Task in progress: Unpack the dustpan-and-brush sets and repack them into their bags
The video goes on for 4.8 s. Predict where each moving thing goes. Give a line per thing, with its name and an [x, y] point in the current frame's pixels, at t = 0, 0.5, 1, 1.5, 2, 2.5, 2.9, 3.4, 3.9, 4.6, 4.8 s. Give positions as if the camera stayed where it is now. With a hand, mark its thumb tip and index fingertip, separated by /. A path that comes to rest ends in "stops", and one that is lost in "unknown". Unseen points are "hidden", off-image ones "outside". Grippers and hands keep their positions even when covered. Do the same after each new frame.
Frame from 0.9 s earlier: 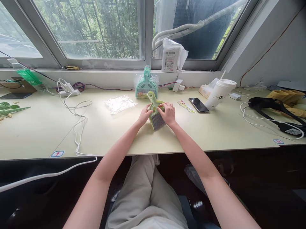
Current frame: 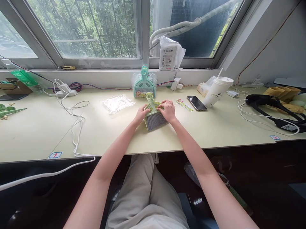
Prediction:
lime green dustpan-and-brush set: [154, 115] [154, 114] [154, 114] [148, 110] [144, 108] [146, 108] [148, 105] [146, 104] [148, 104] [152, 106] [150, 108]
colorful paper label card: [185, 105] [185, 105] [185, 105] [182, 103] [164, 109] [165, 104] [153, 110] [150, 109] [152, 106] [155, 108] [153, 110]
left hand: [151, 109]/[153, 106] [150, 109]/[152, 105] [150, 109]/[152, 105] [141, 106]/[143, 103] [137, 105]/[136, 105] [140, 104]/[139, 104] [149, 109]/[145, 103] [147, 110]/[143, 100] [149, 111]/[144, 101] [130, 107]/[131, 108] [131, 110]/[129, 107]
right hand: [157, 107]/[157, 108] [157, 106]/[158, 109] [157, 107]/[157, 108] [178, 103]/[178, 104] [168, 107]/[167, 110] [164, 102]/[164, 103] [146, 113]/[149, 104] [151, 108]/[156, 98] [154, 109]/[154, 106] [157, 109]/[159, 107] [155, 110]/[157, 108]

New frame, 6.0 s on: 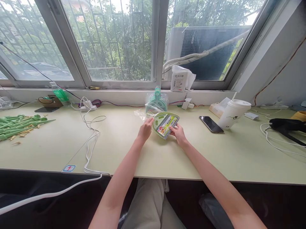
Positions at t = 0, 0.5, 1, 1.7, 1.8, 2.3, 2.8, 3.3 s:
lime green dustpan-and-brush set: [164, 123] [164, 117] [166, 116] [168, 115] [166, 116] [156, 120] [162, 124] [168, 119]
colorful paper label card: [168, 125] [168, 122] [170, 121] [171, 122] [170, 122] [157, 123] [162, 129] [167, 124]
clear plastic bag: [150, 111] [153, 107] [161, 110] [166, 113] [165, 113] [155, 120] [162, 125] [169, 120]
left hand: [151, 127]/[156, 120] [149, 116]/[140, 112] [164, 125]/[165, 121] [167, 128]/[165, 122] [166, 128]/[164, 123] [149, 126]/[151, 122] [157, 131]/[158, 126] [164, 133]/[159, 116]
right hand: [169, 127]/[170, 124] [170, 124]/[172, 122] [171, 123]/[173, 122] [171, 123]/[174, 122] [170, 122]/[173, 122] [173, 125]/[170, 122] [171, 127]/[173, 123] [175, 124]/[179, 122]

